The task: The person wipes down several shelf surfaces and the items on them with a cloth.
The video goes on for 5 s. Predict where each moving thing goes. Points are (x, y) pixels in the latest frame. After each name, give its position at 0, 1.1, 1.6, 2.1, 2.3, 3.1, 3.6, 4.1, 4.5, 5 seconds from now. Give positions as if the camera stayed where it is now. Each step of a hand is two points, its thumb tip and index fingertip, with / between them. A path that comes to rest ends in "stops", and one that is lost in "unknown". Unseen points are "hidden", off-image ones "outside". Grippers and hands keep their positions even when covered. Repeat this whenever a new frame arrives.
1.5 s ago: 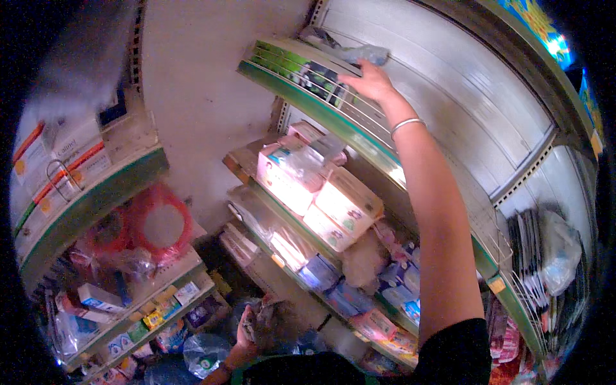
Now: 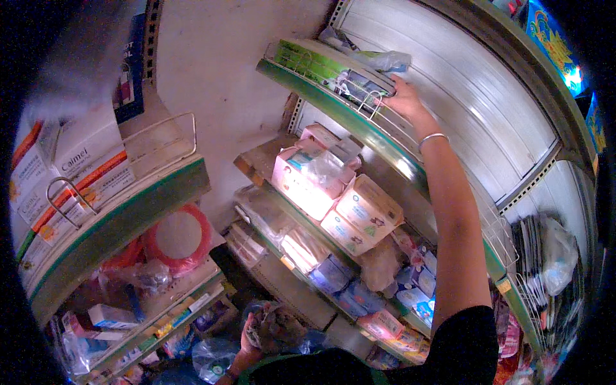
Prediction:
green and black tissue multipack: (335, 74) (399, 90) (506, 142) (433, 327) (428, 346) (427, 344) (422, 345) (414, 344) (402, 335) (396, 307)
grey cleaning cloth: (277, 327) (286, 328) (314, 343) (428, 333) (400, 314) (341, 329) (351, 323) (318, 339) (318, 350) (318, 327)
left hand: (251, 314)/(271, 305) (262, 313)/(282, 306) (292, 325)/(318, 322) (415, 357)/(429, 319) (391, 340)/(387, 315) (349, 334)/(346, 316) (358, 327)/(341, 308) (320, 318)/(337, 313) (313, 314)/(327, 309) (311, 319)/(319, 313)
right hand: (375, 103)/(391, 81) (448, 113)/(471, 81) (524, 201)/(570, 189) (432, 341)/(453, 301) (440, 350)/(465, 299) (453, 349)/(482, 300) (450, 354)/(478, 303) (479, 348)/(496, 304) (476, 338)/(480, 307) (462, 327)/(454, 316)

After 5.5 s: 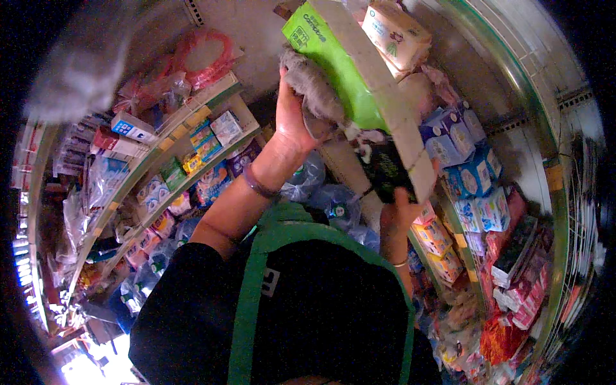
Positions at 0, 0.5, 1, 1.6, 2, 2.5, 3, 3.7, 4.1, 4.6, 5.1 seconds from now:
green and black tissue multipack: (364, 96) (339, 97) (376, 126) (380, 125) (402, 117) (349, 52) (350, 80) (358, 105) (349, 105) (340, 110) (318, 84)
grey cleaning cloth: (313, 89) (345, 167) (288, 67) (296, 63) (290, 28) (406, 108) (422, 143) (348, 176) (349, 156) (349, 119) (348, 61)
left hand: (280, 70)/(319, 57) (341, 117)/(376, 117) (296, 42)/(317, 36) (301, 34)/(325, 37) (326, 69)/(324, 44) (401, 124)/(416, 99) (419, 204)/(451, 172) (340, 181)/(355, 145) (280, 87)/(329, 84) (297, 106)/(336, 92) unknown
right hand: (406, 186)/(427, 162) (374, 167)/(419, 146) (422, 219)/(451, 194) (467, 202)/(462, 184) (469, 210)/(462, 185) (466, 188)/(456, 161) (413, 160)/(433, 147) (478, 162)/(463, 135) (456, 196)/(451, 138) (424, 133)/(409, 114) (372, 93)/(379, 54)

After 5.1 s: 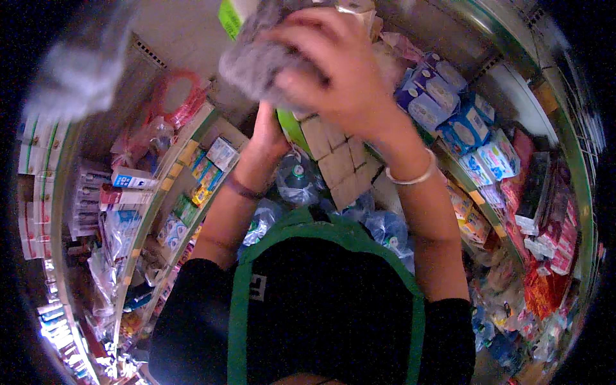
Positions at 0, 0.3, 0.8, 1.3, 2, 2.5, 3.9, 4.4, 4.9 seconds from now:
green and black tissue multipack: (271, 87) (258, 79) (276, 85) (292, 91) (277, 135) (279, 128) (455, 87) (448, 83) (448, 83)
grey cleaning cloth: (265, 60) (341, 169) (355, 92) (350, 142) (293, 86) (282, 98) (420, 153) (342, 136) (283, 145)
right hand: (303, 79)/(289, 40) (346, 184)/(344, 166) (352, 124)/(367, 92) (333, 166)/(357, 158) (290, 130)/(293, 71) (291, 132)/(300, 84) (424, 142)/(449, 130) (340, 140)/(350, 109) unknown

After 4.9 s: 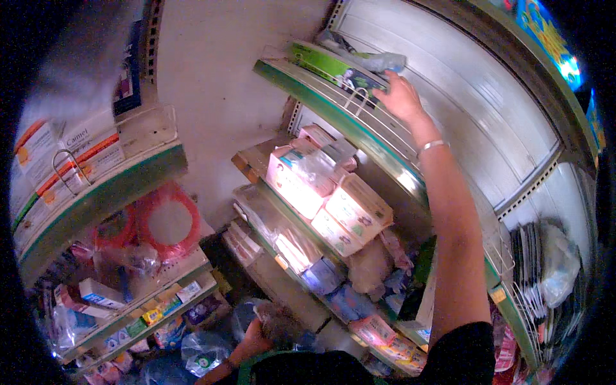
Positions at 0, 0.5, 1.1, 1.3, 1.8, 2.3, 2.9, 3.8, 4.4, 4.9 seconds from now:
green and black tissue multipack: (339, 69) (334, 73) (393, 62) (429, 98) (378, 303) (390, 317) (383, 329) (377, 356) (350, 361) (351, 360)
grey cleaning cloth: (279, 322) (246, 312) (254, 318) (260, 321) (262, 285) (293, 303) (294, 313) (291, 307) (395, 354) (383, 349)
left hand: (275, 324)/(280, 312) (234, 315)/(244, 309) (273, 308)/(262, 308) (263, 312)/(262, 306) (261, 284)/(288, 265) (301, 292)/(299, 280) (310, 285)/(322, 279) (290, 282)/(303, 284) (389, 355)/(401, 334) (367, 347)/(380, 327)
right hand: (375, 93)/(388, 72) (367, 97)/(383, 90) (445, 82)/(446, 84) (492, 135)/(484, 129) (448, 333)/(469, 296) (449, 349)/(460, 315) (441, 360)/(458, 322) (440, 360)/(449, 325) (373, 364)/(412, 326) (374, 366)/(416, 328)

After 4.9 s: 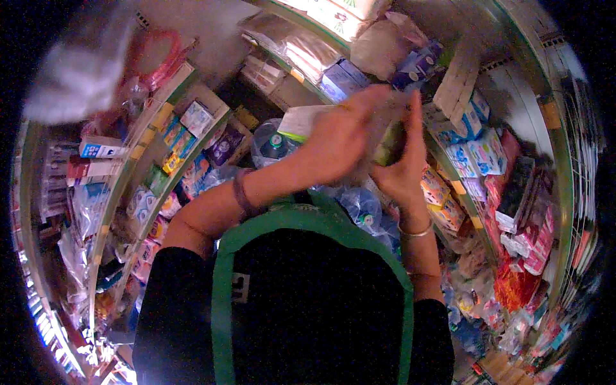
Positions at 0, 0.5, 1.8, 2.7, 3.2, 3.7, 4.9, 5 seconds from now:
green and black tissue multipack: (318, 125) (371, 136) (355, 134) (346, 98) (301, 58) (306, 38) (279, 80) (297, 82)
grey cleaning cloth: (380, 130) (300, 123) (285, 123) (228, 76) (376, 113) (365, 91) (311, 158) (273, 127)
left hand: (355, 120)/(372, 92) (306, 102)/(313, 87) (289, 108)/(297, 90) (226, 83)/(222, 61) (367, 140)/(393, 116) (365, 120)/(382, 95) (292, 102)/(326, 97) (253, 78)/(296, 68)
right hand: (365, 154)/(424, 95) (392, 164)/(469, 110) (378, 161)/(461, 108) (436, 146)/(476, 118) (433, 113)/(422, 88) (416, 110)/(410, 94) (369, 149)/(412, 104) (394, 162)/(430, 122)

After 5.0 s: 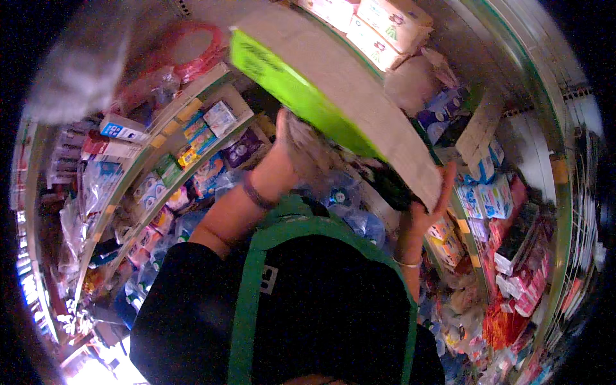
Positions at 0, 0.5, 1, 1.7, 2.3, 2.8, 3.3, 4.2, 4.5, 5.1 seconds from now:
green and black tissue multipack: (337, 108) (384, 149) (355, 103) (326, 102) (315, 86) (297, 94) (347, 63) (367, 60) (368, 121) (346, 120)
grey cleaning cloth: (310, 149) (295, 89) (334, 147) (370, 97) (373, 94) (360, 77) (402, 133) (380, 111) (434, 34) (423, 81)
left hand: (301, 98)/(340, 95) (325, 70)/(329, 51) (329, 164)/(345, 136) (302, 77)/(346, 77) (320, 82)/(360, 84) (289, 55)/(339, 57) (311, 53)/(374, 64) (359, 94)/(336, 45) (354, 142)/(350, 83) (306, 158)/(311, 116)
right hand: (415, 201)/(452, 167) (479, 209)/(485, 182) (482, 204)/(477, 164) (349, 142)/(365, 111) (338, 150)/(368, 100) (353, 122)/(361, 72) (359, 166)/(386, 129) (377, 132)/(380, 109) (448, 53)/(454, 23) (434, 65)/(416, 54)

